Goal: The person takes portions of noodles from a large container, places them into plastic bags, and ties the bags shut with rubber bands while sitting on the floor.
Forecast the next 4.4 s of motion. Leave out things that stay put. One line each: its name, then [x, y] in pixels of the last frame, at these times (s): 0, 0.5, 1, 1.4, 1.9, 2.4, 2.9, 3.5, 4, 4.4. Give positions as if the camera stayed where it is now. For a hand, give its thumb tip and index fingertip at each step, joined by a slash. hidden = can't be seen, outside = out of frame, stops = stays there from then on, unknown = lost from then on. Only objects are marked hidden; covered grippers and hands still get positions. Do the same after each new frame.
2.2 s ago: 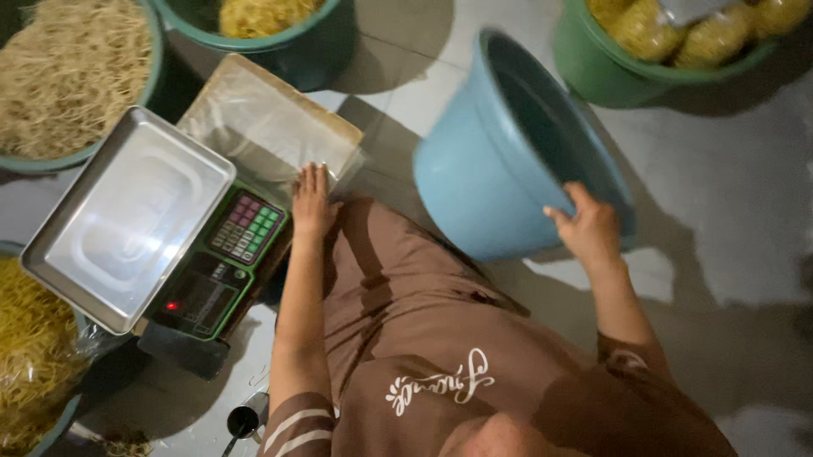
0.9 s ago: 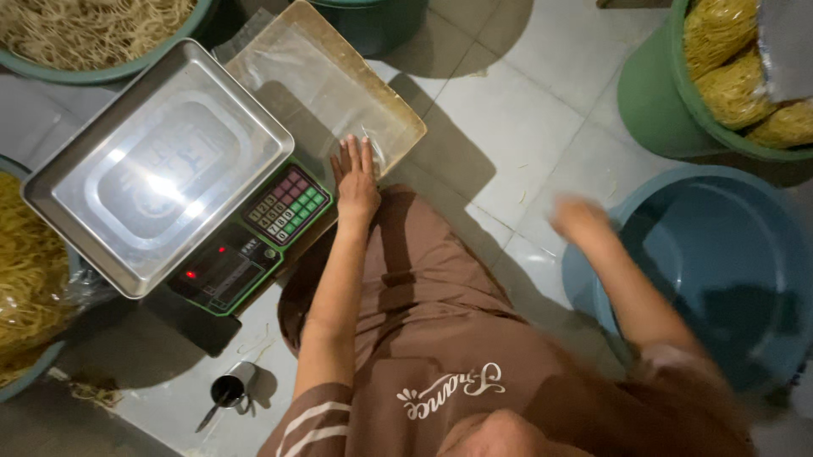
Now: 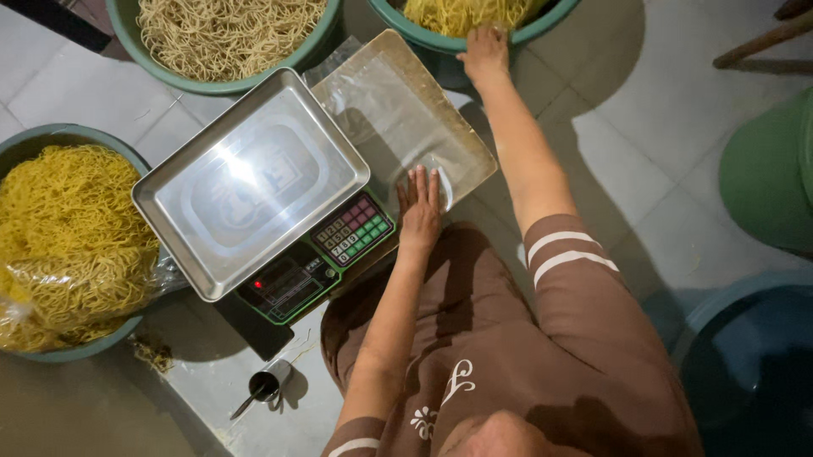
teal green plastic tub: [475, 19] [528, 50] [611, 108] [647, 222] [667, 243] [663, 168] [660, 173] [671, 194] stops
clear bag of yellow noodles: [502, 10] [502, 10] [502, 10] [502, 10] [502, 10] [502, 10] [502, 10] [502, 10] [502, 10] [650, 170]
left hand: [433, 201]/[434, 172] [434, 203]/[432, 169] [430, 193]/[435, 164] [434, 193]/[438, 167] [439, 197]/[450, 172] [436, 207]/[448, 173] [479, 219]/[451, 186] [539, 227]/[546, 192] [651, 271]/[663, 234] [718, 199]/[712, 187]
right hand: [458, 52]/[474, 30] [494, 118]/[518, 101] [571, 222]/[591, 207] [620, 337]/[631, 330] [645, 335]/[647, 325] [661, 268]/[660, 262] [654, 301]/[657, 270] outside outside outside

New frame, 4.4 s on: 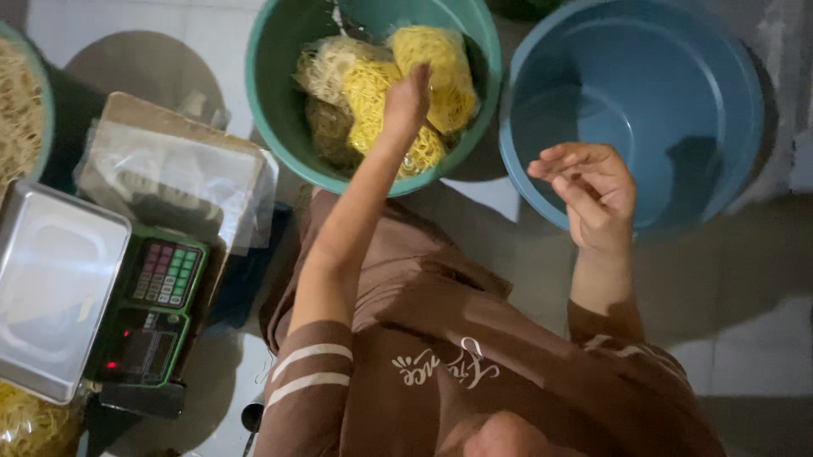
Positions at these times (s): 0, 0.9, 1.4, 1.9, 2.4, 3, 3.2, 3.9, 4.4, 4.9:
clear bag of yellow noodles: [436, 76] [383, 158] [383, 162] [396, 158] [373, 169] [349, 247] [355, 246] [372, 252] [366, 243] [361, 237]
left hand: [428, 74]/[426, 67] [329, 135]/[343, 135] [356, 184]/[337, 123] [384, 193]/[409, 174] [323, 182]/[337, 152] [344, 287]/[313, 252] [339, 252]/[330, 251] [368, 269]/[363, 263] [344, 255]/[341, 238] [349, 222]/[313, 245]
right hand: [559, 178]/[564, 164] [418, 124]/[401, 120] [396, 181]/[396, 184] [373, 157]/[380, 160] [415, 169]/[407, 177] [376, 246]/[387, 235] [384, 264]/[401, 249] [339, 240]/[344, 240] [392, 262]/[421, 240] [369, 199]/[394, 207]

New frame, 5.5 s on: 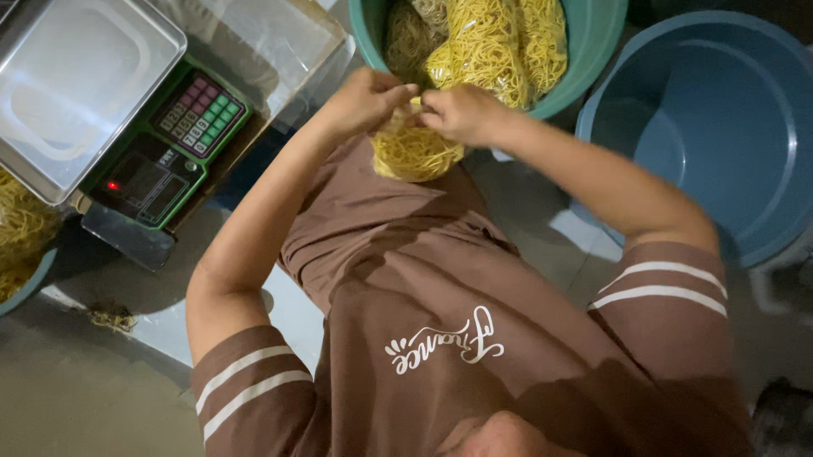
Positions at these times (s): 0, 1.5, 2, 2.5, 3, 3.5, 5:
clear bag of yellow noodles: [415, 145] [405, 148] [416, 143] [409, 131] [401, 140] [400, 134] [418, 142]
left hand: [415, 88]/[395, 111] [421, 112]/[409, 127] [432, 123]/[421, 76] [409, 107]/[406, 110] [405, 135]/[393, 109] [372, 104]/[336, 62] [414, 93]/[424, 94]
right hand: [420, 121]/[439, 122] [426, 142]/[415, 104] [424, 118]/[433, 122] [470, 67]/[460, 40] [413, 110]/[411, 112] [418, 108]/[415, 110] [432, 83]/[438, 98]

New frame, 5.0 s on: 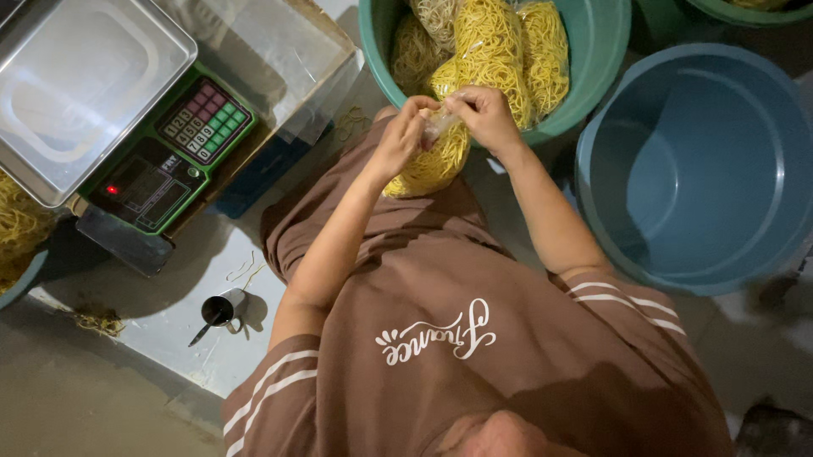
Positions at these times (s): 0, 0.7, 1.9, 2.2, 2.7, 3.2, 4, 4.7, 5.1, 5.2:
left hand: [428, 109]/[438, 110] [461, 122]/[461, 132] [453, 133]/[445, 130] [451, 142]/[450, 133] [445, 131]/[449, 135] [445, 132]/[429, 135] [443, 127]/[427, 127] [439, 134]/[423, 135] [415, 124]/[401, 129] [411, 125]/[399, 129]
right hand: [446, 100]/[451, 115] [451, 139]/[467, 152] [466, 108]/[457, 126] [465, 103]/[457, 122] [438, 109]/[443, 124] [457, 150]/[438, 123] [432, 152]/[441, 146] [444, 150]/[462, 161] [442, 164]/[457, 174] [435, 151]/[448, 164]

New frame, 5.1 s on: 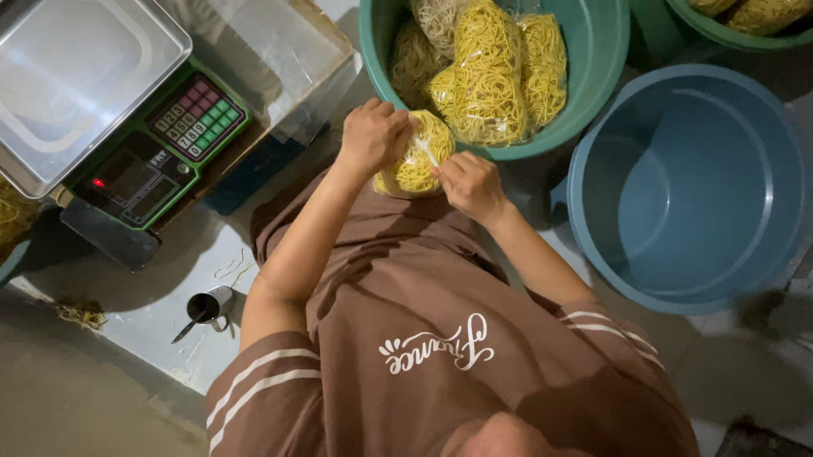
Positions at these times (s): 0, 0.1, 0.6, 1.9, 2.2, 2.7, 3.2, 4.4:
clear bag of yellow noodles: [417, 155] [413, 152] [413, 154] [427, 155] [430, 155] [435, 166] [426, 162] [440, 160]
left hand: [410, 127]/[396, 132] [405, 127]/[393, 131] [438, 129]/[434, 146] [423, 149]/[415, 134] [437, 137]/[439, 136] [455, 156]/[459, 128] [453, 145]/[445, 139] [449, 148]/[449, 148]
right hand: [435, 169]/[450, 179] [428, 156]/[440, 170] [447, 142]/[451, 159] [442, 150]/[441, 174] [448, 143]/[454, 169] [446, 122]/[456, 140] [432, 161]/[439, 127] [448, 154]/[452, 140]

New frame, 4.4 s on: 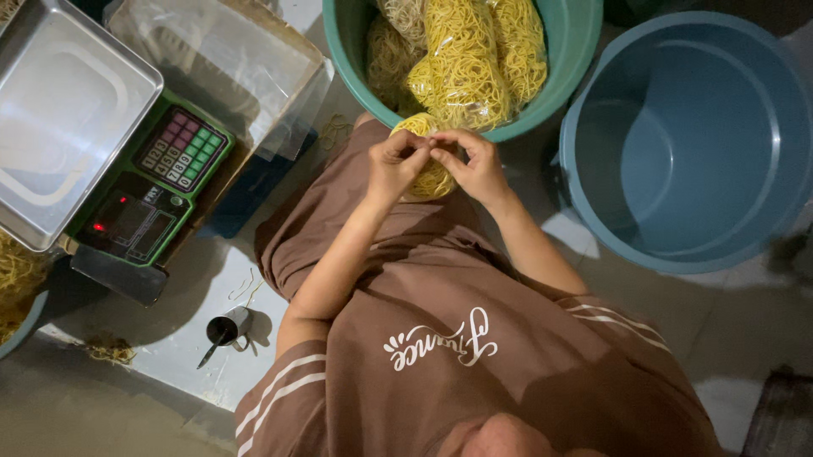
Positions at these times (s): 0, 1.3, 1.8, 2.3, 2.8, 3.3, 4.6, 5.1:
clear bag of yellow noodles: [422, 159] [412, 165] [421, 161] [413, 162] [593, 117] [603, 161] [603, 169] [603, 169]
clear bag of yellow noodles: [465, 62] [465, 62] [465, 62] [465, 62] [465, 62] [465, 62] [465, 62] [481, 54]
left hand: [429, 146]/[429, 146] [430, 141]/[420, 147] [427, 133]/[418, 139] [417, 133]/[412, 123] [313, 140]/[314, 135] [329, 143]/[330, 137] [355, 156]/[357, 155] [334, 170]/[337, 169]
right hand: [428, 152]/[430, 138] [426, 154]/[437, 151] [426, 167]/[442, 176] [406, 208]/[410, 111] [593, 136]/[659, 82] [582, 166]/[632, 145] [503, 126]/[517, 83] [514, 24]/[518, 44]

